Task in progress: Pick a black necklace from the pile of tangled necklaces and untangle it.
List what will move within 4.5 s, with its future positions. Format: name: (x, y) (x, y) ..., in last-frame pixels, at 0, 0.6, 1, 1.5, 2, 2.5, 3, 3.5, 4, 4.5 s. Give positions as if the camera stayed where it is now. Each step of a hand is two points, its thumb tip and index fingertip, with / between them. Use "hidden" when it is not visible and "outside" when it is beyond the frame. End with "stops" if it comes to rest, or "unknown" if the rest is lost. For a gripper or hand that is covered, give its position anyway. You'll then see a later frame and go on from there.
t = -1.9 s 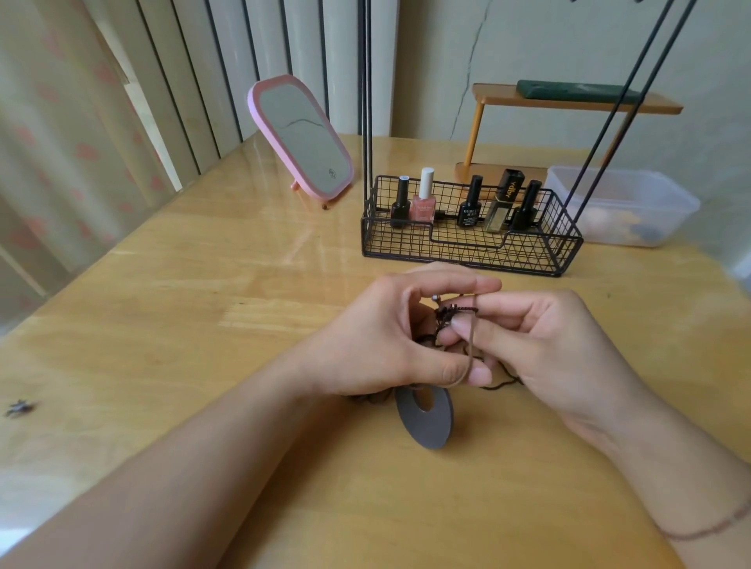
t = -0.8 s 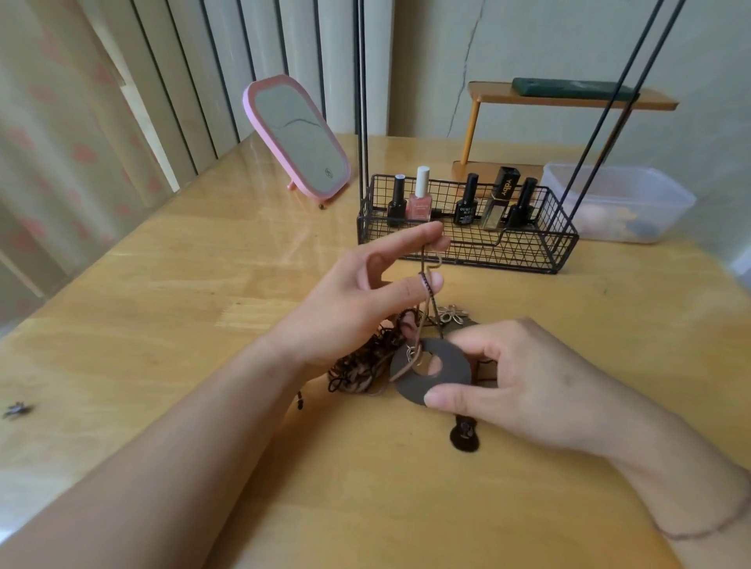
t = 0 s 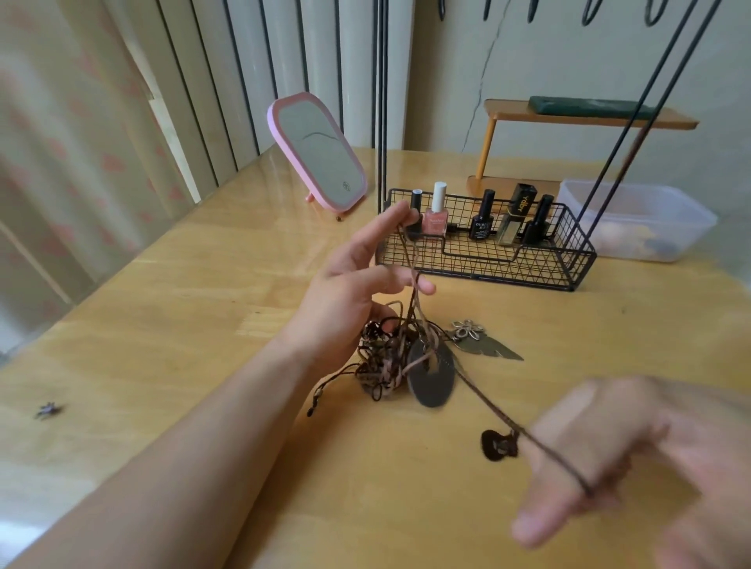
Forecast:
tangled bunch of brown cord necklaces: (393, 352) (388, 348) (378, 346) (369, 334) (369, 341) (376, 345) (399, 340) (392, 345) (380, 335) (388, 336)
black cord necklace with guitar pendant: (488, 427) (471, 427) (448, 463) (527, 391) (537, 405) (552, 384) (563, 370) (557, 425) (555, 418) (555, 418)
left hand: (397, 289)/(410, 206) (403, 279)/(420, 187) (383, 261)/(394, 179) (367, 247)/(371, 187) (380, 259)/(388, 203) (370, 287)/(411, 243) (433, 365)/(433, 284) (364, 380)/(425, 298) (331, 321)/(409, 283) (336, 321)/(417, 289)

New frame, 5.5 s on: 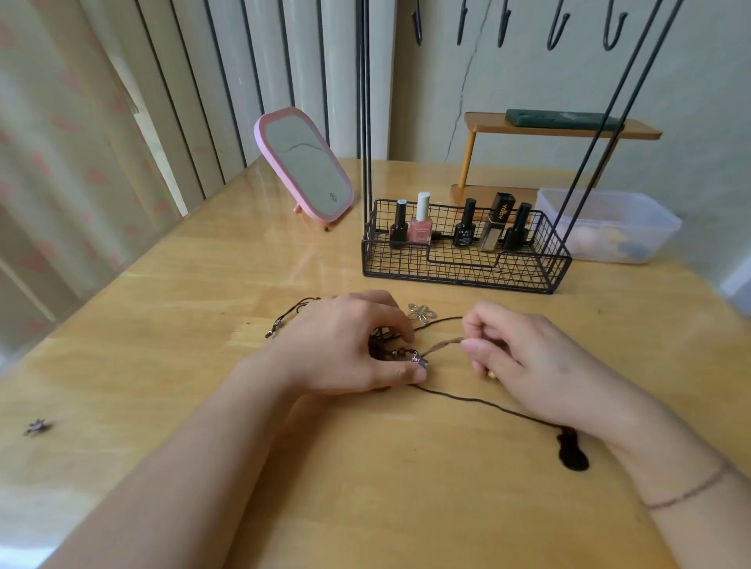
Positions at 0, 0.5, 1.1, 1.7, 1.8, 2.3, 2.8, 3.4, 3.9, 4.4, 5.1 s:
tangled bunch of brown cord necklaces: (393, 346) (389, 322) (387, 333) (374, 328) (374, 325) (374, 314) (376, 289) (382, 304) (391, 302) (373, 283) (409, 291)
black cord necklace with guitar pendant: (528, 417) (528, 417) (528, 417) (528, 417) (431, 374) (429, 452) (468, 408) (500, 417) (455, 414) (448, 420) (446, 414)
left hand: (426, 370)/(411, 342) (403, 310)/(397, 324) (373, 341)/(404, 317) (358, 307)/(387, 294) (360, 298)/(386, 291) (367, 282)/(395, 273) (374, 253)/(390, 231) (385, 264)/(398, 246) (384, 261)/(409, 245) (343, 243)/(361, 226) (374, 253)/(370, 252)
right hand: (462, 340)/(479, 352) (539, 300)/(521, 255) (574, 270)/(581, 246) (425, 392)/(448, 379) (424, 378)/(444, 375) (418, 405)/(401, 440) (440, 351)/(428, 329) (454, 315)/(426, 307) (417, 345)/(408, 322) (407, 424)/(391, 357) (434, 362)/(449, 297)

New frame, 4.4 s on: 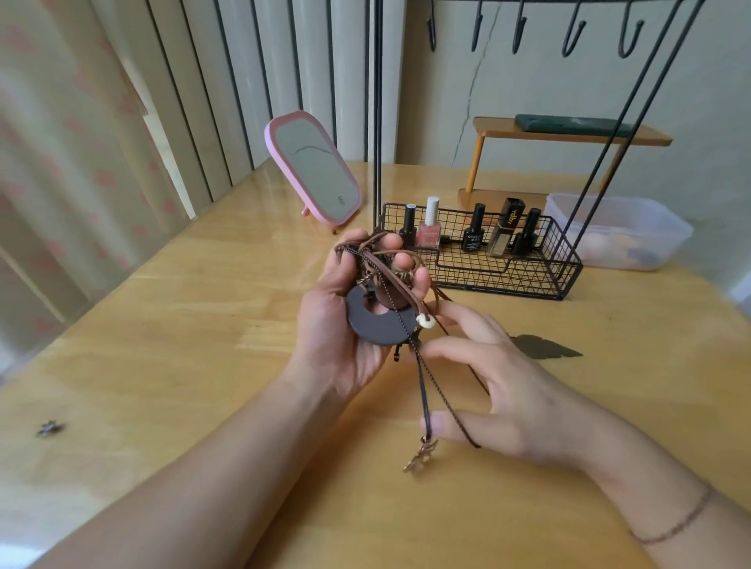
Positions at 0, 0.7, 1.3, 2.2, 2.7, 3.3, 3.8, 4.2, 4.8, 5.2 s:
tangled bunch of brown cord necklaces: (385, 287) (423, 297) (416, 309) (458, 307) (561, 287) (597, 265) (620, 282) (571, 319) (547, 365) (539, 360)
black cord necklace with guitar pendant: (464, 428) (465, 422) (384, 424) (415, 425) (417, 416) (440, 408) (407, 399) (377, 298) (372, 353) (304, 336)
left hand: (355, 248)/(373, 231) (389, 258)/(385, 258) (417, 252)/(382, 249) (432, 265)/(443, 254) (412, 244)/(457, 280) (462, 296)/(508, 343) (367, 242)/(438, 357) (318, 267)/(295, 314) (326, 309)/(292, 306) (511, 390)/(499, 371)
right hand: (420, 431)/(403, 363) (452, 370)/(462, 303) (427, 381)/(430, 380) (510, 295)/(479, 303) (668, 225)/(641, 247) (732, 209)/(699, 241) (729, 230)/(705, 248) (635, 237)/(649, 278) (583, 385)/(575, 355) (524, 385)/(532, 355)

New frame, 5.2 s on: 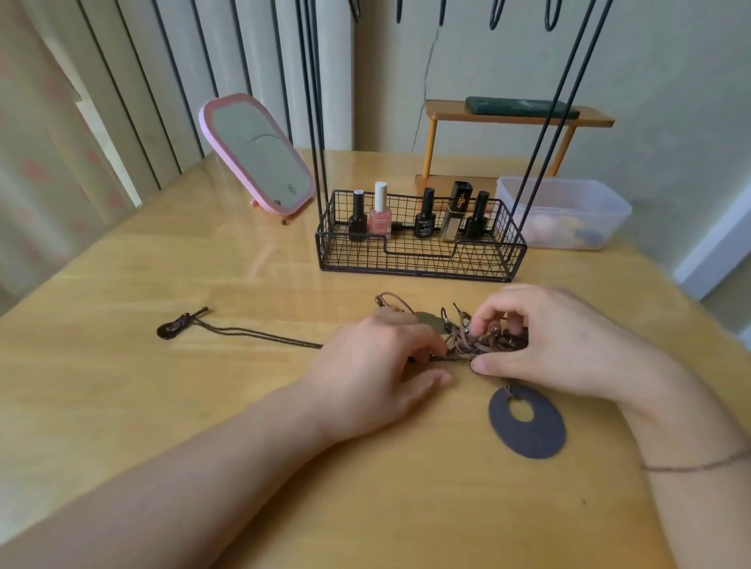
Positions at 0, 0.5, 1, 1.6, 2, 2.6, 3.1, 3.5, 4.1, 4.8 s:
tangled bunch of brown cord necklaces: (481, 343) (461, 344) (461, 345) (440, 345) (441, 351) (425, 354) (418, 345) (389, 320) (342, 266) (318, 196)
black cord necklace with guitar pendant: (235, 332) (235, 332) (231, 331) (221, 331) (221, 331) (221, 331) (219, 330) (334, 358) (399, 396) (325, 367)
left hand: (451, 374)/(442, 357) (414, 336)/(416, 346) (432, 342)/(422, 340) (433, 330)/(434, 316) (426, 333)/(426, 334) (425, 322)/(419, 324) (404, 307)/(404, 316) (361, 269)/(367, 279) (292, 220)/(298, 220) (267, 164)/(270, 162)
right hand: (465, 368)/(473, 339) (468, 362)/(472, 351) (467, 308)/(484, 347) (445, 317)/(436, 334) (437, 318)/(427, 331) (414, 333)/(422, 336) (424, 320)/(427, 340) (439, 318)/(461, 351) (426, 393)/(431, 395) (428, 350)/(424, 279)

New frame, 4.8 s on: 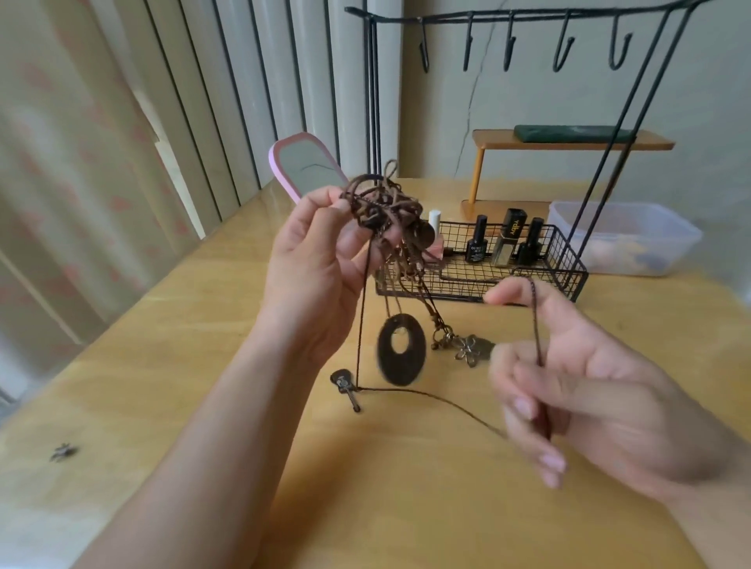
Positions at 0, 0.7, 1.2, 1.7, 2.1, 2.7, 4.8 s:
tangled bunch of brown cord necklaces: (390, 229) (421, 363) (404, 358) (403, 355) (408, 363) (396, 364) hidden
black cord necklace with guitar pendant: (422, 394) (535, 381) (538, 403) (498, 408) (481, 445) (481, 445) (483, 319)
left hand: (347, 202)/(353, 201) (431, 307)/(433, 317) (435, 315)/(441, 315) (424, 307)/(434, 302) (438, 313)/(446, 310) (429, 316)/(436, 312) unknown
right hand: (520, 381)/(511, 312) (628, 276)/(642, 333) (580, 292)/(578, 313) (503, 420)/(531, 457) (442, 358)/(441, 347) (508, 309)/(491, 320) (488, 335)/(492, 338)

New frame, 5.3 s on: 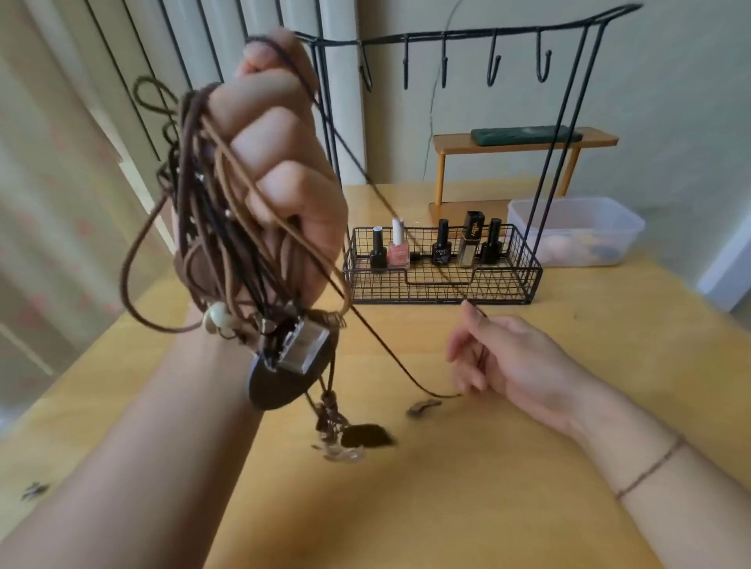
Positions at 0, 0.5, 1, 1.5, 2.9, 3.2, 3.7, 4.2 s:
tangled bunch of brown cord necklaces: hidden (325, 353) (346, 386) (372, 398) (387, 389) (386, 388) (379, 380) (374, 391)
black cord necklace with guitar pendant: (428, 393) (531, 359) (563, 366) (515, 402) (515, 402) (586, 377) stops
right hand: (461, 306)/(448, 355) (601, 245)/(564, 290) (640, 244)/(640, 272) (506, 310)/(499, 296) (429, 347)/(439, 379) (437, 349)/(442, 381) (440, 344)/(442, 366) (429, 362)/(422, 363)

